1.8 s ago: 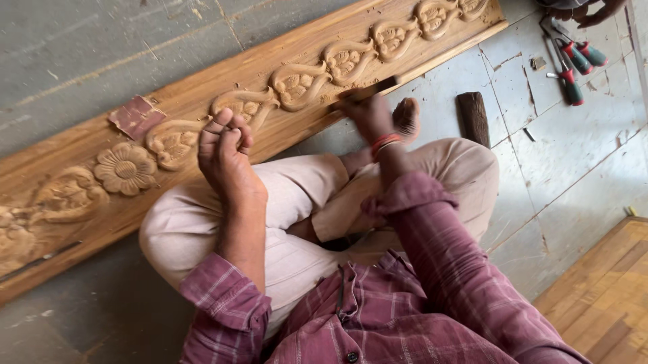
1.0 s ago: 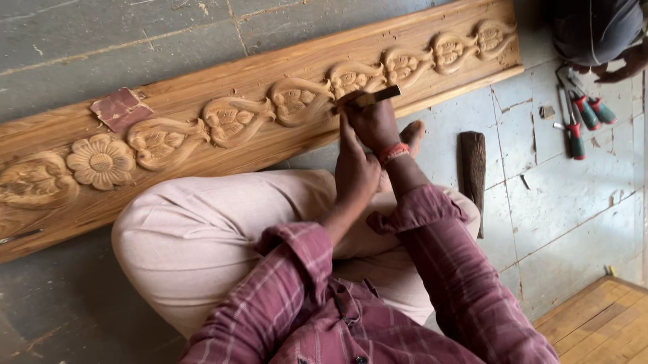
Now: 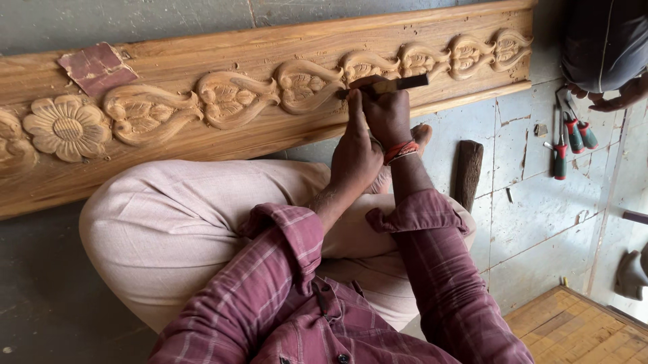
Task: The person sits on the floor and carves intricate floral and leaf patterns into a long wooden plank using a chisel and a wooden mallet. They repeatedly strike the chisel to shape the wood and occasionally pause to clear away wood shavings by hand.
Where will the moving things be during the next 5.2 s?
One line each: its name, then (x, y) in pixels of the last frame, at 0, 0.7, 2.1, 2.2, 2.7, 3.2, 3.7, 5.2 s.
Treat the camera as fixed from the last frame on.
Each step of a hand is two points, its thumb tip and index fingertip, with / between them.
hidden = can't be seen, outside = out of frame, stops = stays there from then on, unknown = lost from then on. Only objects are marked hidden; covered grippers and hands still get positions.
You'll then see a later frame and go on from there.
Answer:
flat metal chisel with tan wrapped grip: (384, 87) (361, 109) (424, 99) (387, 102) (409, 102) (424, 97) (425, 100) (437, 68)
left hand: (369, 138)/(350, 87) (362, 154)/(326, 108) (404, 142)/(391, 91) (381, 150)/(351, 109) (391, 147)/(371, 101) (407, 142)/(392, 89) (404, 138)/(394, 91) (416, 118)/(405, 65)
right hand: (354, 90)/(354, 88) (335, 110)/(337, 107) (393, 97)/(393, 93) (363, 109)/(364, 103) (376, 99)/(378, 97) (397, 90)/(397, 88) (393, 94)/(394, 89) (403, 72)/(403, 70)

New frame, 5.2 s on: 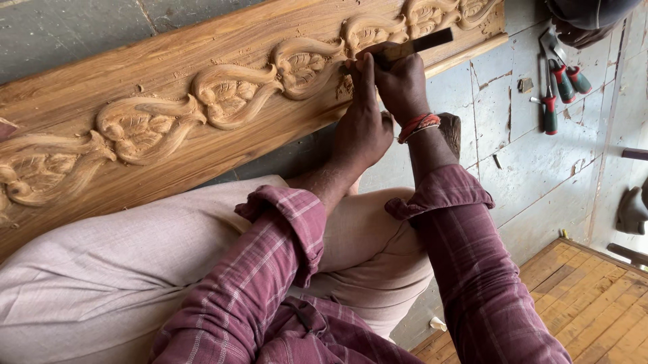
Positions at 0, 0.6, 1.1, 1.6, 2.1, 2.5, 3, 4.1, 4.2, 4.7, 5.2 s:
flat metal chisel with tan wrapped grip: (399, 51) (410, 61) (210, 52) (185, 66) (235, 64) (238, 70) (221, 80) (219, 73) (240, 75) (192, 68) (139, 80)
left hand: (383, 109)/(360, 53) (353, 120)/(342, 55) (106, 94)/(70, 52) (64, 82)/(36, 50) (53, 83)/(25, 51) (45, 79)/(21, 50) (50, 76)/(22, 48) (27, 66)/outside outside outside outside
right hand: (361, 59)/(361, 55) (368, 56)/(366, 53) (189, 71)/(187, 61) (157, 69)/(156, 62) (196, 60)/(195, 55) (209, 68)/(208, 66) (188, 79)/(184, 72) (185, 72)/(182, 67) (212, 74)/(209, 71) (163, 77)/(156, 70) (121, 95)/(111, 86)

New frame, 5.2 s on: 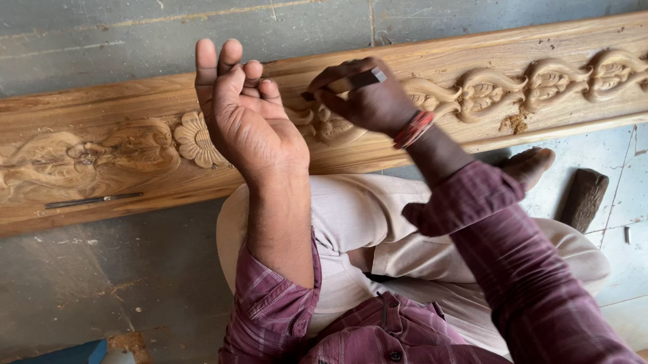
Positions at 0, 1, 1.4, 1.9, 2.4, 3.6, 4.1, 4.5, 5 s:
flat metal chisel with tan wrapped grip: (341, 85) (335, 76) (445, 79) (456, 103) (353, 84) (351, 139) (340, 117) (336, 122) (365, 131)
left hand: (233, 70)/(204, 39) (244, 63)/(214, 31) (245, 68)/(214, 35) (237, 79)/(206, 48) (352, 102)/(364, 63) (340, 131)/(323, 131) (338, 121)/(323, 122) (318, 111)/(310, 110) (352, 90)/(366, 91)
right hand: (323, 95)/(318, 87) (317, 91)/(312, 84) (404, 82)/(401, 74) (421, 97)/(421, 89) (345, 92)/(344, 80) (325, 122)/(338, 107) (326, 112)/(332, 110) (336, 156)/(327, 109) (347, 123)/(346, 121)

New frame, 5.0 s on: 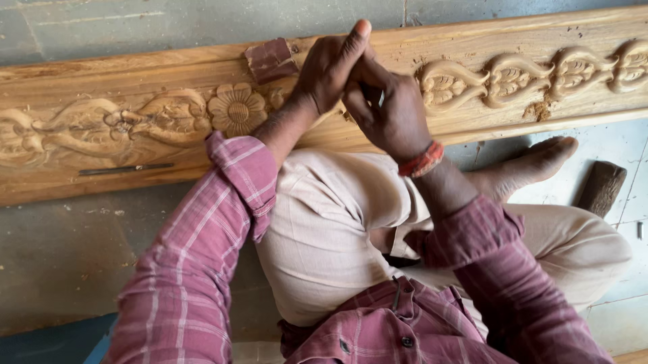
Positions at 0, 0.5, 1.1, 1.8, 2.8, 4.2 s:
flat metal chisel with tan wrapped grip: (373, 95) (358, 78) (382, 57) hidden hidden hidden
left hand: (360, 48)/(373, 61) (347, 12)/(368, 54) (356, 1)/(365, 36) (364, 19)/(371, 61) outside/(420, 24) outside/(447, 12)
right hand: (355, 87)/(354, 86) (350, 76)/(348, 76) (354, 55)/(356, 55) (387, 69)/(381, 63) (421, 66)/(417, 62) (450, 44)/(448, 41)

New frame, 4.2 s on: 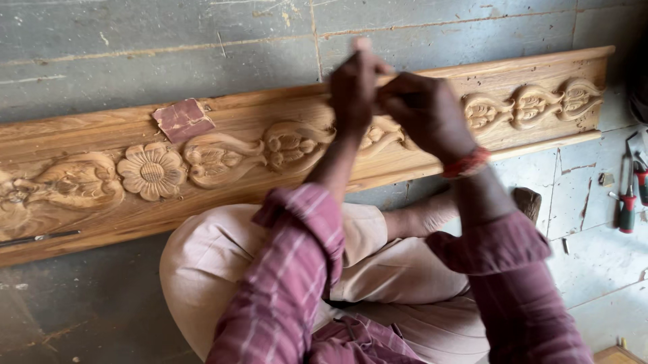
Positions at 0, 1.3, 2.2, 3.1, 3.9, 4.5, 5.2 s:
left hand: (358, 51)/(385, 69) (353, 38)/(376, 53) (424, 44)/(430, 66) (450, 71)/(443, 95) (414, 55)/(417, 72) (443, 60)/(439, 66) (425, 59)/(423, 65)
right hand: (386, 102)/(384, 98) (383, 88)/(382, 85) (435, 89)/(427, 89) (446, 112)/(444, 116) (423, 104)/(419, 105) (447, 98)/(444, 97) (431, 98)/(427, 94)

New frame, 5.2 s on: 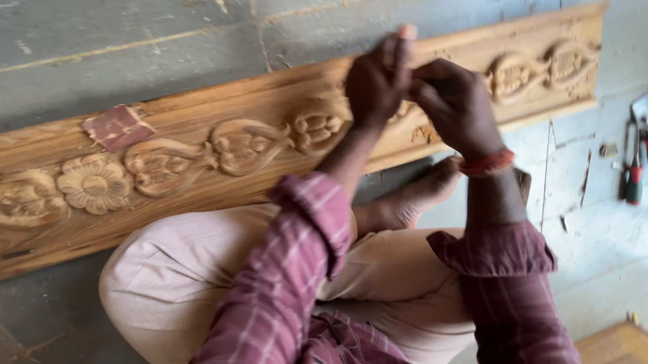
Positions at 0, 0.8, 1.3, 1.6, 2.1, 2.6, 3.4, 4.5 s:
flat metal chisel with tan wrapped grip: hidden (446, 70) (442, 65) (386, 70) (461, 55) (472, 62) (442, 73) (452, 87)
left hand: (404, 34)/(405, 40) (209, 24)/(214, 22) (159, 31)/(172, 20) (171, 31)/(182, 19) (181, 28)/(195, 22) (182, 26)/(196, 17) (191, 19)/(201, 12) (185, 24)/(196, 12)
right hand: (411, 83)/(407, 78) (422, 65)/(421, 55) (417, 62)/(422, 61) (359, 79)/(361, 71) (433, 51)/(435, 53) (446, 59)/(450, 56) (415, 70)/(419, 68) (432, 80)/(436, 79)

